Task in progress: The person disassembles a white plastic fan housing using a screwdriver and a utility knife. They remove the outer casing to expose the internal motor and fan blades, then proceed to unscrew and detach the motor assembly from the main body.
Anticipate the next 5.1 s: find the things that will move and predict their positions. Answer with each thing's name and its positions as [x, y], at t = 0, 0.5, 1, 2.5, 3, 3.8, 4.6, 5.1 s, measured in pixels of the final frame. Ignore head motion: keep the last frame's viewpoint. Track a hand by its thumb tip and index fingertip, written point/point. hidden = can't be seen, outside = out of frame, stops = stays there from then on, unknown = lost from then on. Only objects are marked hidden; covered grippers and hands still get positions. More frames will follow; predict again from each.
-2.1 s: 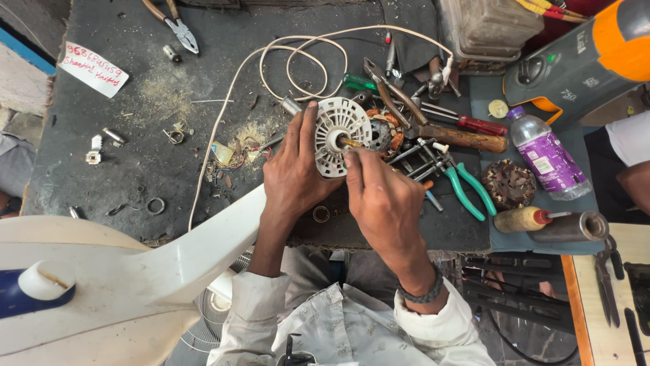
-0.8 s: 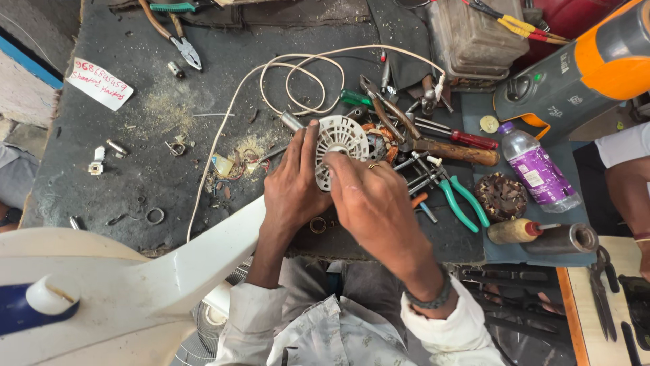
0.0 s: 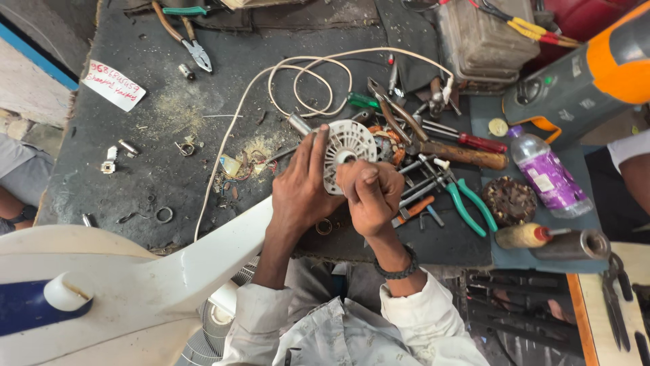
right hand: [371, 175]/[355, 201] [370, 180]/[341, 192] [401, 179]/[369, 198] [354, 186]/[353, 207] [357, 184]/[342, 208] [399, 167]/[378, 172] [378, 168]/[364, 189] [345, 184]/[367, 185]

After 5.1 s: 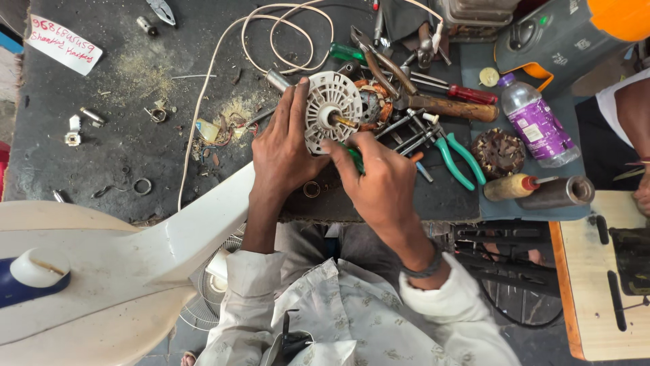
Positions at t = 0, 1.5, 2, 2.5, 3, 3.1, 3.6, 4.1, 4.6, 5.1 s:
small green-handled screwdriver: [352, 157] hidden hidden hidden hidden hidden hidden hidden [412, 142] [400, 130]
white fan with round slotted motor housing: [329, 113] [323, 109] [322, 107] [322, 107] [323, 106] [322, 104] [317, 97] [320, 102] [324, 109] [328, 108]
left hand: [334, 148]/[298, 79] [334, 147]/[302, 80] [338, 141]/[300, 77] [334, 139]/[296, 75] [330, 142]/[298, 78] [329, 140]/[298, 76] [326, 127]/[292, 74] [321, 116]/[292, 70] [332, 145]/[294, 77] [337, 145]/[303, 75]
right hand: [327, 144]/[349, 145] [359, 154]/[358, 147] [358, 135]/[359, 127] [351, 150]/[355, 143] [340, 146]/[348, 139] [347, 141]/[347, 138] [346, 137]/[335, 116] [345, 131]/[353, 120] [403, 149]/[410, 136] [406, 127]/[408, 113]

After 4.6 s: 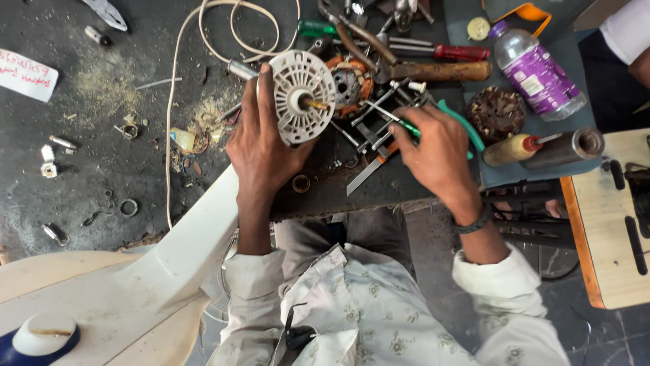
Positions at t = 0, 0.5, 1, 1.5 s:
small green-handled screwdriver: [398, 120] [384, 108] [384, 114] [384, 114]
right hand: [391, 127]/[397, 112] [391, 102]/[392, 87] [453, 50]/[455, 39] [443, 50]/[452, 45]

